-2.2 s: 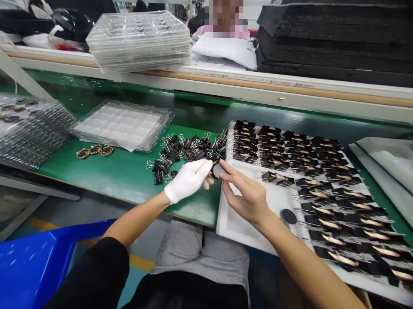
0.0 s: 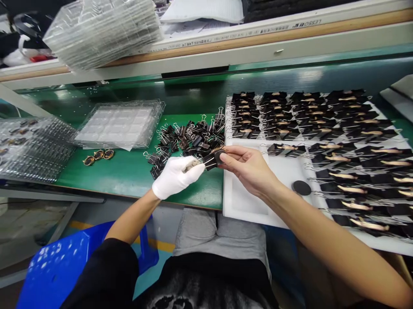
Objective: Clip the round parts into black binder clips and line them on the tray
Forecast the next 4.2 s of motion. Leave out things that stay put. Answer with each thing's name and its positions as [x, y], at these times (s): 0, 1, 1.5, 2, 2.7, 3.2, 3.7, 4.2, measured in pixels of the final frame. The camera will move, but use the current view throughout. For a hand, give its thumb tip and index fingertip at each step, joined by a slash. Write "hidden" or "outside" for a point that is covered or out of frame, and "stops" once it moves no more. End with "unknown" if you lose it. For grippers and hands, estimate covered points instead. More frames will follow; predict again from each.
rose-gold round watch case: [217, 155] [211, 166] [213, 170] [217, 168] [222, 171] [254, 160] [291, 158] [290, 157]
dark round disc: [220, 157] [214, 169] [214, 173] [220, 170] [224, 173] hidden hidden hidden
black binder clip: [210, 160] [217, 180] [216, 181] [226, 179] [230, 171] [267, 159] hidden hidden
black binder clip: hidden [207, 150] [204, 161] [203, 167] [210, 172] [242, 160] hidden hidden
left hand: [204, 165]/[197, 175] [206, 155]/[203, 160] [205, 168]/[191, 171] [193, 164]/[174, 170] [203, 170]/[183, 175] [257, 160]/[254, 161] [290, 162]/[277, 157] [142, 136]/[140, 135]
right hand: [219, 155]/[219, 150] [213, 168]/[210, 162] [210, 177]/[210, 170] [217, 170]/[214, 165] [217, 173]/[217, 168] [266, 184]/[251, 180] [259, 206]/[253, 204] [236, 202]/[233, 195]

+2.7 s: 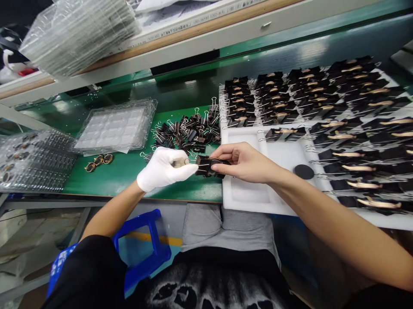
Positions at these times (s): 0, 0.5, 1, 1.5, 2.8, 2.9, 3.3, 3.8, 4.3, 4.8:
rose-gold round watch case: [216, 164] [246, 150] [290, 143] stops
rose-gold round watch case: [108, 159] [108, 159] [108, 159] [108, 159] [373, 158] [387, 159] [335, 153] [256, 157] [251, 143] [226, 147]
dark round disc: [304, 172] [304, 172] [304, 172] [304, 172] [306, 169] [305, 166] [299, 150] [260, 155] [253, 142] [226, 144]
black binder clip: [223, 164] [260, 147] hidden hidden hidden hidden hidden hidden hidden hidden
black binder clip: [204, 167] [234, 151] hidden hidden hidden hidden hidden hidden hidden hidden
left hand: [196, 166]/[178, 172] [249, 149]/[248, 151] [288, 147]/[275, 143] [134, 138]/[132, 137] [311, 171]/[293, 164] [322, 177]/[302, 163] [307, 157]/[302, 152] [256, 171]/[263, 166] [183, 144]/[176, 147] [199, 133]/[190, 144]
right hand: [211, 167]/[210, 162] [260, 173]/[243, 171] [257, 196]/[250, 195] [234, 194]/[231, 187] [398, 160]/[379, 155] outside/[406, 155] [384, 153]/[360, 152] [268, 157]/[255, 150] [254, 138]/[249, 139] [225, 140]/[220, 141]

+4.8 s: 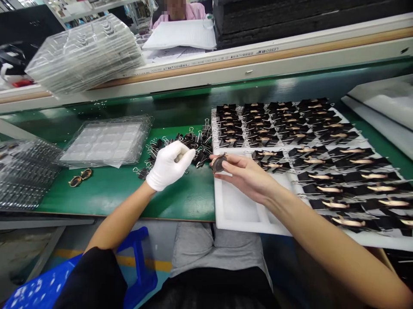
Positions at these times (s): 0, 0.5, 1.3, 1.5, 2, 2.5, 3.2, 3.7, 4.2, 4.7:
rose-gold round watch case: [218, 164] [216, 174] [223, 160] [222, 162] [238, 154] [211, 174] [221, 172] [222, 182] [214, 182] [277, 171]
dark round disc: [219, 165] [217, 175] [223, 160] [222, 162] [241, 154] [213, 176] [222, 172] [223, 184] hidden hidden
black binder clip: [194, 156] [207, 170] [209, 164] [212, 165] [241, 163] [217, 187] [234, 174] [230, 182] hidden hidden
black binder clip: hidden hidden hidden hidden [179, 160] [206, 161] [205, 173] [211, 181] [210, 183] hidden
left hand: [194, 152]/[186, 162] [209, 171]/[192, 178] [200, 164]/[190, 177] [203, 165]/[190, 178] [187, 162]/[178, 160] [198, 155]/[194, 164] [195, 171]/[187, 181] [199, 179]/[186, 187] [216, 165]/[209, 184] [277, 179]/[266, 170]
right hand: [219, 163]/[214, 162] [215, 174]/[211, 171] [221, 159]/[220, 157] [220, 161]/[219, 159] [239, 143]/[237, 151] [212, 174]/[207, 172] [215, 179]/[217, 176] [216, 191]/[217, 189] [226, 175]/[223, 181] [304, 216]/[306, 214]

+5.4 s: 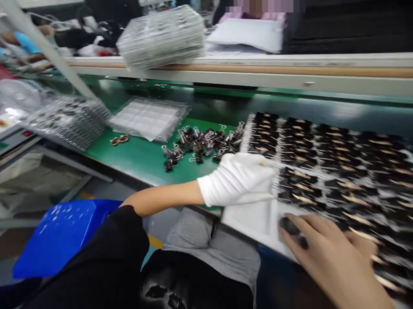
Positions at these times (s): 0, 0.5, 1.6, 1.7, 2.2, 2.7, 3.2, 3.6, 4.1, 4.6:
rose-gold round watch case: [124, 138] [123, 142] [204, 155] [221, 158] [232, 167] [232, 161] [226, 166] [223, 172] [229, 164] [227, 169]
dark round disc: hidden hidden [222, 168] [225, 165] [233, 169] [233, 161] [227, 166] [224, 173] [230, 165] [228, 170]
black binder clip: hidden hidden hidden hidden hidden hidden [198, 156] [213, 165] [212, 163] [218, 168]
left hand: [272, 192]/[265, 170] [130, 144]/[125, 138] [200, 149]/[199, 148] [219, 155]/[219, 154] [232, 167]/[238, 159] [198, 153]/[185, 158] [199, 148]/[188, 155] [219, 163]/[204, 168] [211, 167]/[195, 172] [212, 170]/[201, 174]

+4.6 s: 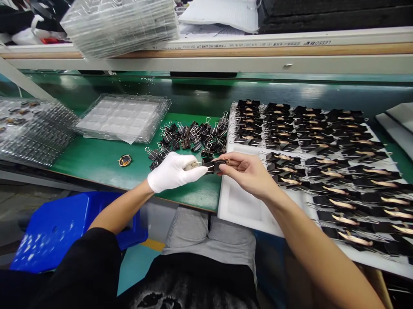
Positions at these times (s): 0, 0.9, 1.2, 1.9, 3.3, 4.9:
rose-gold round watch case: [219, 165] [223, 158] [224, 162] [229, 162] [232, 183] [287, 193]
dark round disc: [220, 166] [225, 159] [223, 163] [228, 163] hidden hidden
black binder clip: [209, 165] [221, 170] [221, 174] [237, 168] [255, 188] hidden
black binder clip: hidden [210, 152] [211, 159] [211, 163] [231, 192] hidden
left hand: [203, 168]/[192, 174] [212, 144]/[199, 158] [214, 161]/[196, 166] [206, 159]/[191, 169] [252, 192]/[244, 187] [291, 215]/[283, 194]
right hand: [216, 166]/[216, 163] [221, 160]/[215, 160] [217, 164]/[212, 161] [217, 167]/[220, 170] [265, 219]/[273, 212] unknown

